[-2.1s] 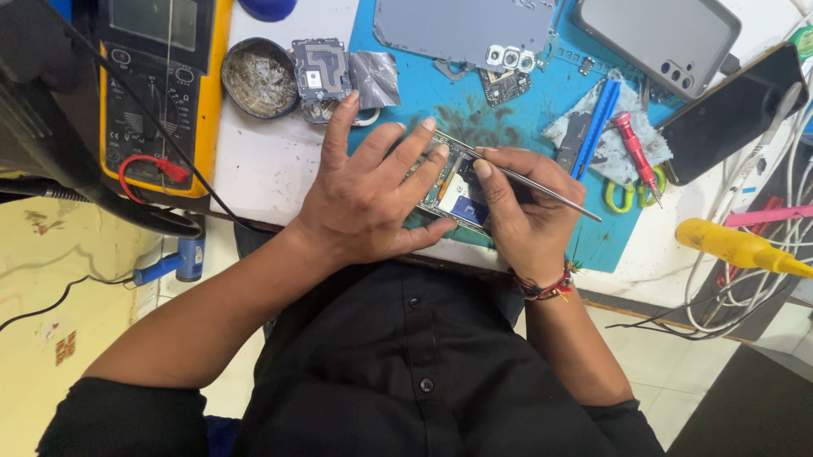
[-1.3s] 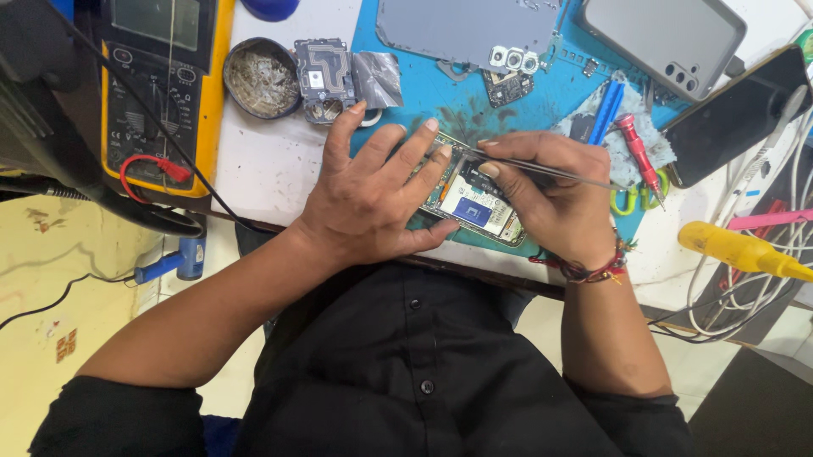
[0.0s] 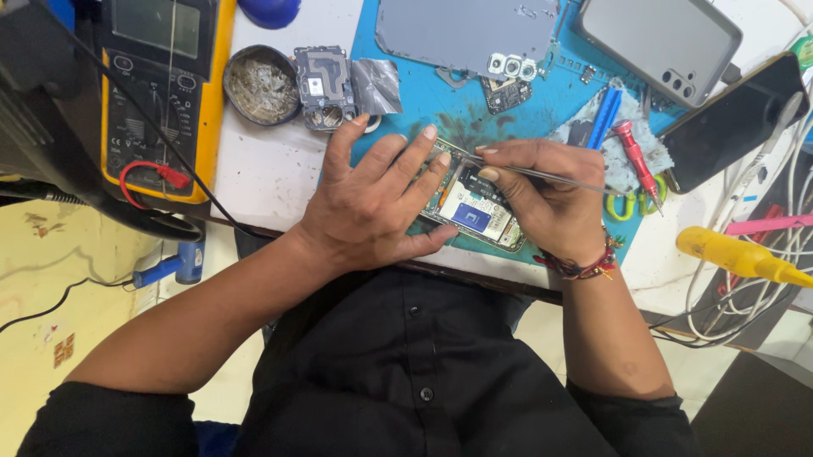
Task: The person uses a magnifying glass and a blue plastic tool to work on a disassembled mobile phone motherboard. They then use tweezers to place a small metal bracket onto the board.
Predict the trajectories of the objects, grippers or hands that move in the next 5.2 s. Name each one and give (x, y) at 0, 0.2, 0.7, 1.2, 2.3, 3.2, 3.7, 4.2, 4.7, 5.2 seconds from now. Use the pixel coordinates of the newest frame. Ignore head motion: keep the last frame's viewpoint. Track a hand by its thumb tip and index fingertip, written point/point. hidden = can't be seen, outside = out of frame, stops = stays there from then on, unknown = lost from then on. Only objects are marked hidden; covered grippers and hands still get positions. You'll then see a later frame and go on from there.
right hand: (487, 169)/(490, 156) (487, 170)/(489, 156) (489, 170)/(494, 156) (502, 174)/(509, 164) (489, 172)/(492, 159) (492, 168)/(493, 158) (492, 169)/(492, 159) (487, 169)/(492, 158) (489, 160)/(496, 153) (504, 172)/(509, 161)

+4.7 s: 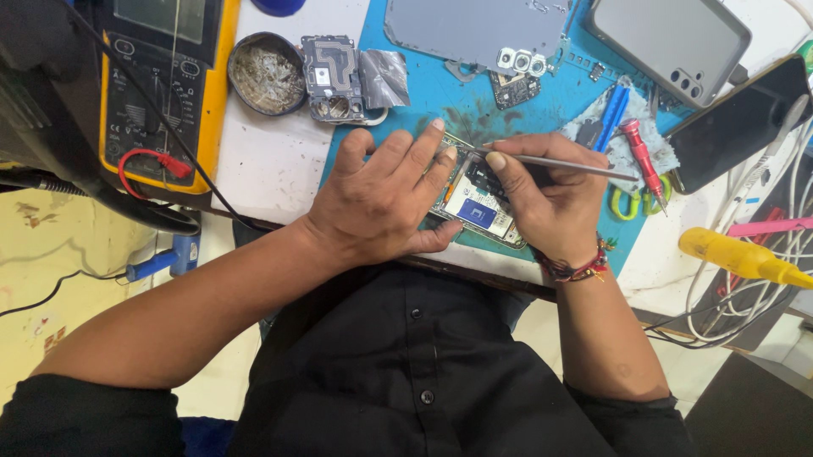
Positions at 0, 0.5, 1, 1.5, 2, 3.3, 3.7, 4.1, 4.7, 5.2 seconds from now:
metal tweezers: (546, 163) (546, 172) (538, 179) (538, 183) (536, 182) (535, 180) (541, 180) (536, 180) (535, 180) (634, 211)
left hand: (461, 220)/(443, 146) (460, 224)/(446, 150) (461, 222)/(449, 149) (461, 222)/(449, 152) (459, 220)/(452, 154) (461, 221)/(448, 154) (461, 222)/(450, 153) (462, 219)/(449, 152) (460, 220)/(447, 151) (464, 203)/(455, 162)
right hand: (494, 155)/(501, 149) (509, 168)/(514, 156) (500, 172)/(507, 160) (498, 172)/(504, 162) (494, 172)/(501, 160) (497, 171)/(502, 161) (500, 170)/(506, 162) (496, 169)/(503, 160) (495, 170)/(501, 163) (587, 180)/(577, 163)

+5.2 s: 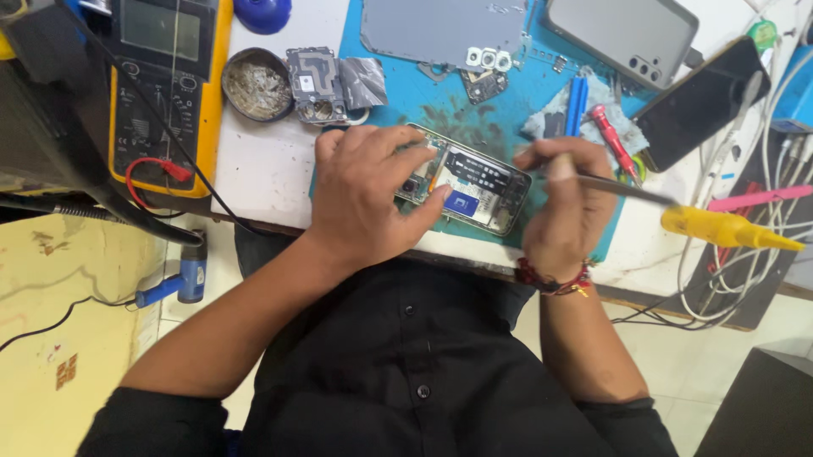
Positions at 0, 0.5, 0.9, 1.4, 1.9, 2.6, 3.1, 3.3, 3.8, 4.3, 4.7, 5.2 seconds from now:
metal tweezers: (600, 184) (563, 186) (528, 205) (520, 209) (522, 207) (528, 208) (522, 218) (523, 220) (540, 235) (499, 247) (504, 154) (463, 109)
left hand: (442, 192)/(430, 154) (445, 158)/(441, 154) (448, 161)/(444, 163) (451, 162)/(451, 166) (453, 170)/(453, 169) (449, 171)/(447, 180) (448, 176)/(439, 191) (448, 171)/(440, 187) (436, 209)/(434, 170) (401, 262)/(403, 232) (387, 215)/(375, 213) (432, 202)/(425, 165)
right hand: (553, 160)/(543, 145) (549, 177)/(528, 168) (496, 191)/(510, 173) (489, 192)/(496, 176) (494, 187)/(497, 174) (495, 192)/(489, 187) (484, 201)/(483, 196) (481, 204)/(477, 203) (500, 219)/(502, 208) (459, 243)/(458, 229) (475, 173)/(492, 158) (430, 152)/(459, 126)

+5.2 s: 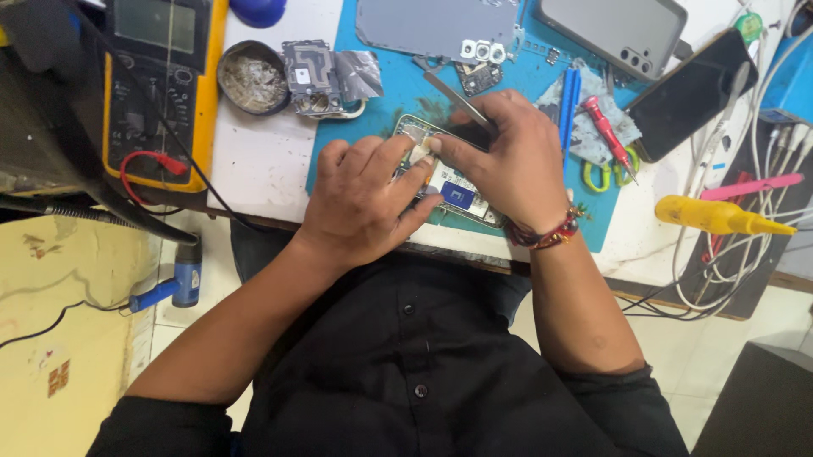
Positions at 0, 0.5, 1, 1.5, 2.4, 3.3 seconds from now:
metal tweezers: (462, 102) (424, 93) (552, 92) (533, 211) (549, 203) (417, 199)
opened phone with exposed motherboard: (447, 175) (456, 173) (456, 160) (461, 164) stops
dark motherboard cover bracket with foil flap: (328, 76) (328, 76) (332, 61) (386, 107) (431, 156) (429, 155)
left hand: (434, 196)/(427, 159) (433, 194)/(426, 161) (344, 108)/(314, 14) (404, 165)/(370, 58) (420, 200)/(430, 101) (412, 203)/(410, 146)
right hand: (431, 146)/(459, 120) (435, 128)/(450, 111) (523, 111)/(525, 105) (495, 213)/(537, 172) (539, 195)/(556, 181) (433, 195)/(425, 124)

